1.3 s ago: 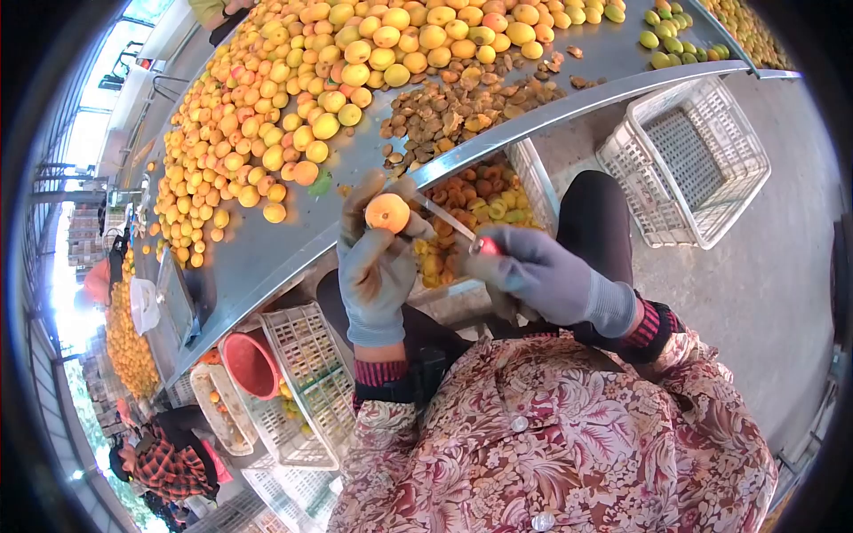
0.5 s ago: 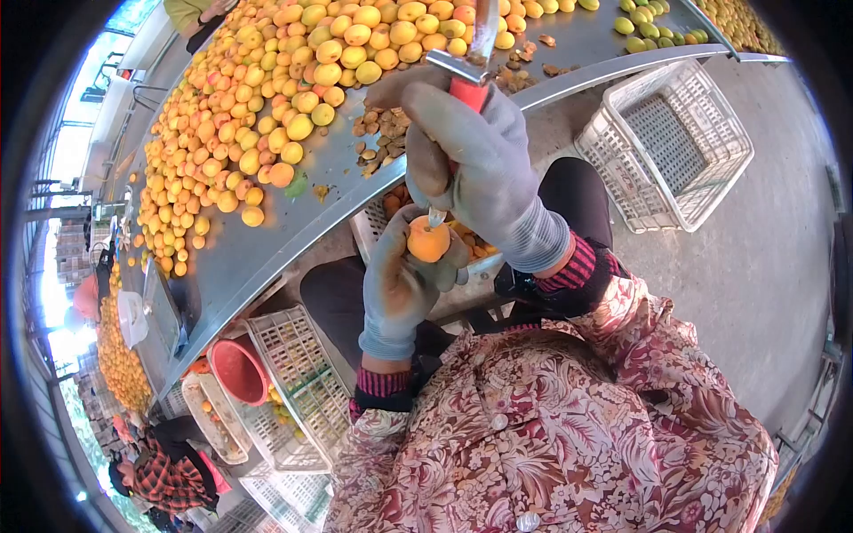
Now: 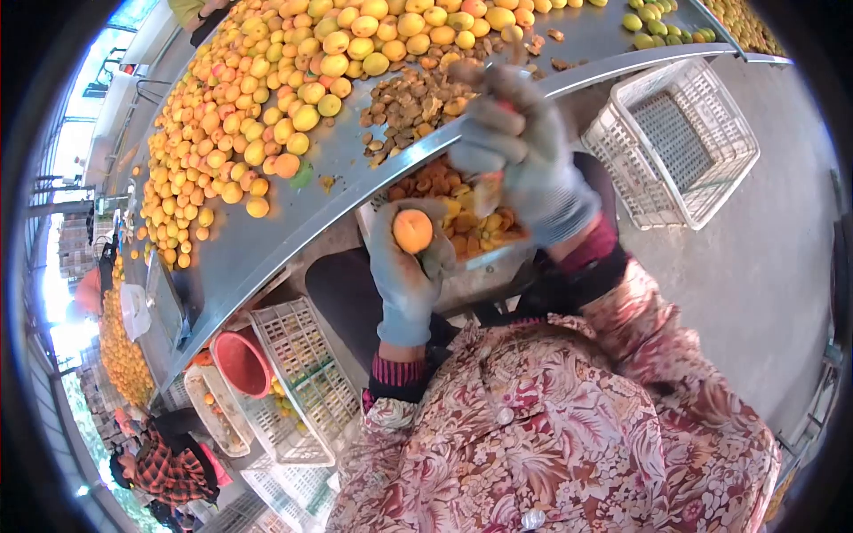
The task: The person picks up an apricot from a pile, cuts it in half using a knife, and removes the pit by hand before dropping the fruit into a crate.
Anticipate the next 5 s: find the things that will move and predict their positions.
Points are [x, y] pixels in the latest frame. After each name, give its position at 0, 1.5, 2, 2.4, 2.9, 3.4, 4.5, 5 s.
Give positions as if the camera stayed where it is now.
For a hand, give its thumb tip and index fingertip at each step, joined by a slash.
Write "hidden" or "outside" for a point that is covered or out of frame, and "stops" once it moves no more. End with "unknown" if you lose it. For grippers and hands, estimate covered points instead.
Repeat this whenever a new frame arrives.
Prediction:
red-handled pitting knife: [504, 109] [442, 239] [448, 233] [446, 229] [445, 222] [443, 221] [415, 158] [398, 156]
orange apricot: [412, 231] [391, 204] [393, 193] [395, 190] [397, 186] [400, 184] [395, 185] [376, 183]
left hand: [411, 220]/[426, 214] [359, 205]/[401, 182] [363, 200]/[396, 173] [362, 192]/[404, 171] [372, 194]/[399, 167] [369, 192]/[421, 169] [390, 189]/[377, 170] [378, 167]/[370, 165]
right hand: [504, 71]/[466, 76] [425, 251]/[442, 251] [433, 248]/[444, 249] [431, 241]/[440, 248] [421, 228]/[430, 254] [428, 235]/[441, 242] [398, 168]/[402, 194] [370, 160]/[384, 175]

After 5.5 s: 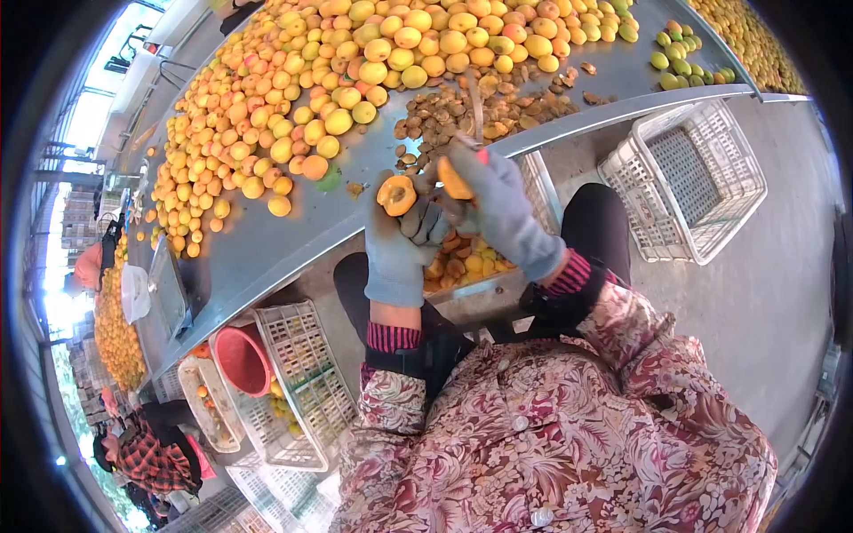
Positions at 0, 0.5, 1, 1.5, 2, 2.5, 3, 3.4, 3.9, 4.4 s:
red-handled pitting knife: [481, 156] [521, 151] [466, 170] [540, 85] [494, 103] [497, 95] [509, 90] [511, 94] [512, 81] [489, 85]
orange apricot: [396, 195] [410, 206] [411, 203] [421, 197] [431, 194] [433, 169] [427, 166] [429, 155] [420, 151] [421, 169]
left hand: [382, 175]/[415, 184] [378, 198]/[430, 179] [373, 188]/[427, 186] [390, 183]/[425, 173] [412, 180]/[434, 167] [397, 146]/[425, 133] [394, 148]/[418, 133] [393, 145]/[419, 127] [423, 139]/[412, 120] [446, 158]/[438, 148]
right hand: [447, 152]/[445, 176] [491, 161]/[487, 174] [435, 183]/[428, 180] [503, 77]/[463, 64] [446, 98]/[427, 80] [456, 78]/[445, 64] [467, 81]/[456, 64] [480, 78]/[464, 70] [473, 66]/[459, 54] [450, 84]/[452, 86]

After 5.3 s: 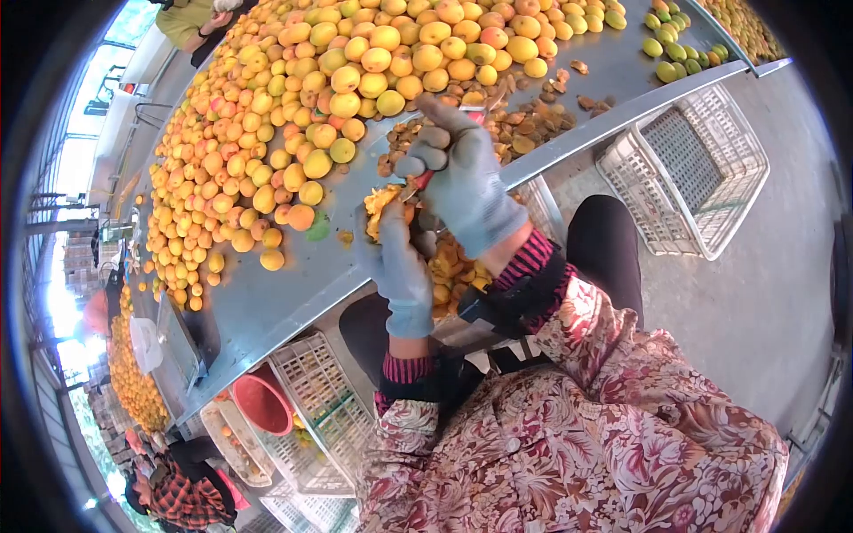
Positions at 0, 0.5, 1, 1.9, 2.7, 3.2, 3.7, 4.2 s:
red-handled pitting knife: [467, 123] [406, 199] [448, 183] [455, 155] [459, 158] [459, 158] [494, 132] [469, 215]
orange apricot: [384, 209] [374, 237] [388, 250] [423, 305] [430, 307] hidden hidden hidden
yellow-green apricot: [272, 259] [272, 259] [272, 259] [272, 259] [272, 259] [272, 259] [272, 259] [282, 279]
left hand: [390, 203]/[387, 193] [385, 235]/[392, 220] [358, 248]/[407, 225] [403, 295]/[425, 277] [424, 292]/[436, 284] [404, 286]/[419, 276] [270, 282]/[253, 274] [287, 293]/[266, 257]
right hand: [436, 108]/[421, 102] [380, 213]/[392, 223] [428, 155]/[396, 165] [433, 138]/[416, 136] [435, 128]/[417, 131] [438, 129]/[418, 131] [476, 110]/[454, 105] [449, 222]/[435, 228]

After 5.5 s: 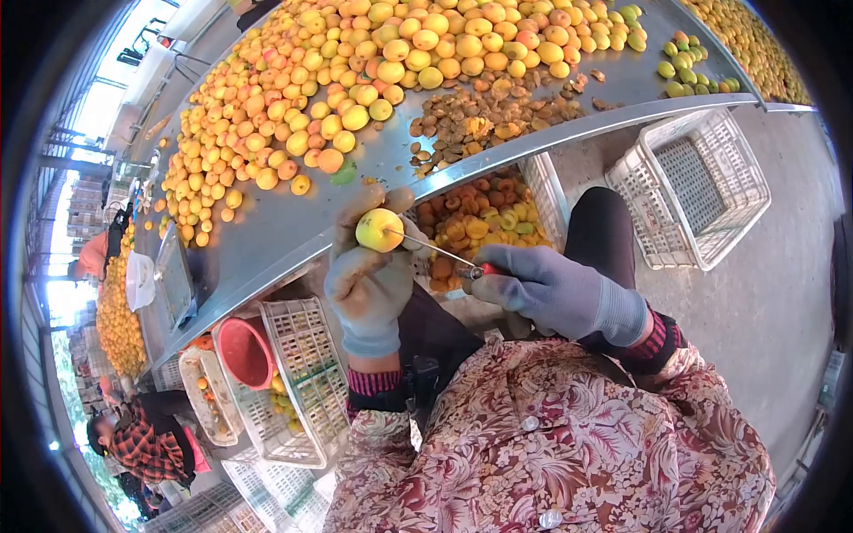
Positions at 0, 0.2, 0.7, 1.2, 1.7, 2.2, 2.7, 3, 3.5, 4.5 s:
red-handled pitting knife: [482, 268] [506, 277] [538, 92] [497, 138] [562, 153] [524, 216] [506, 281] [514, 285] [494, 272] [482, 266]
yellow-green apricot: [380, 231] [387, 237] [442, 228] [461, 234] [434, 230] [418, 228] [409, 240] [421, 246] [431, 229] [440, 223]
left hand: [370, 255]/[368, 187] [374, 251]/[388, 192] [421, 242]/[440, 195] [455, 244]/[465, 206] [419, 249]/[428, 189] [399, 248]/[406, 186] [392, 263]/[400, 198] [402, 263]/[416, 205] [401, 237]/[436, 197] [415, 228]/[454, 205]
right hand: [480, 287]/[479, 287] [499, 279]/[488, 307] [508, 83]/[456, 78] [458, 130]/[427, 123] [563, 122]/[528, 120] [512, 243]/[492, 242] [505, 301]/[495, 300] [502, 306]/[512, 307] [479, 291]/[501, 296] [466, 277]/[479, 285]

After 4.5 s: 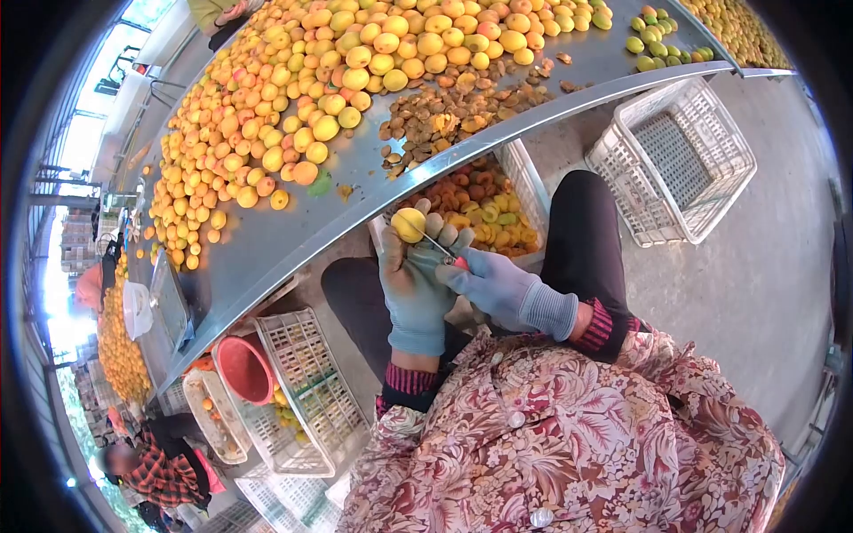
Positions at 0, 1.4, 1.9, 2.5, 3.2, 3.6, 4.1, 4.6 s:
red-handled pitting knife: [457, 261] [452, 251] [458, 251] [501, 224] [444, 193] [431, 137] stops
yellow-green apricot: [408, 224] [407, 220] [416, 222] [404, 226] [428, 222] [402, 167] [418, 179] [413, 171]
left hand: [385, 232]/[422, 204] [382, 213]/[426, 202] [394, 219]/[436, 210] [411, 221]/[414, 205] [421, 217]/[417, 193] [412, 159]/[394, 148] [438, 177]/[401, 157] [417, 162]/[402, 167]
right hand: [441, 274]/[457, 281] [434, 264]/[445, 277] [441, 261]/[453, 273] [468, 248]/[467, 250] [425, 188]/[419, 208] [408, 132]/[414, 155] [414, 143]/[407, 160] [409, 136]/[409, 153]

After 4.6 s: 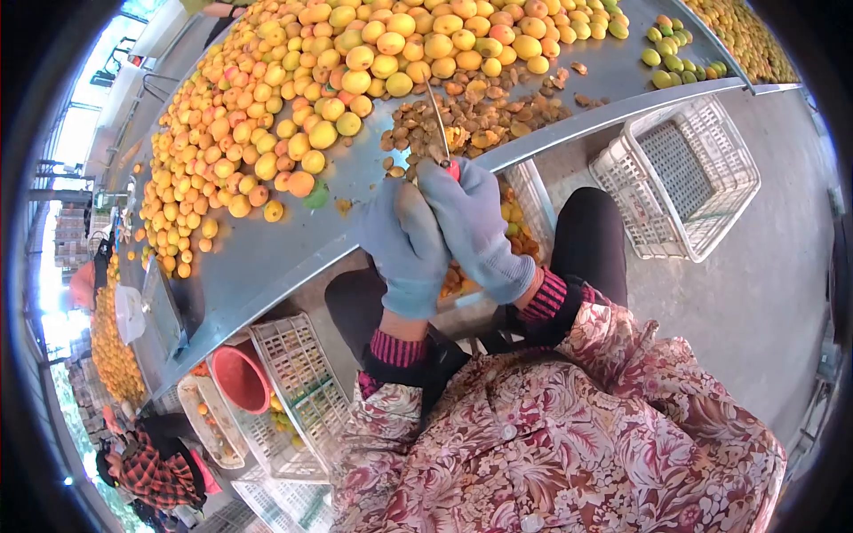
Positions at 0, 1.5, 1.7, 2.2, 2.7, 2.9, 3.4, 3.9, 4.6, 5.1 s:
red-handled pitting knife: [450, 169] [461, 182] [465, 179] [461, 186] [462, 190] [452, 186] [438, 164] [440, 138] [484, 156] [522, 203]
yellow-green apricot: [425, 204] [435, 216] [435, 212] [435, 227] [428, 222] [419, 219] [402, 183] [370, 190] [366, 217] [356, 227]
left hand: [431, 194]/[411, 195] [455, 216]/[423, 182] [457, 213]/[422, 182] [460, 227]/[416, 194] [451, 216]/[412, 207] [441, 211]/[408, 207] [412, 178]/[397, 175] [355, 170]/[388, 155] [336, 210]/[374, 185] [327, 243]/[350, 199]
right hand: [422, 166]/[421, 184] [438, 177]/[426, 202] [444, 174]/[429, 192] [436, 186]/[427, 216] [431, 183]/[425, 211] [417, 185]/[416, 217] [403, 158]/[405, 179] [414, 109]/[398, 132] [466, 132]/[441, 169] [505, 186]/[482, 186]

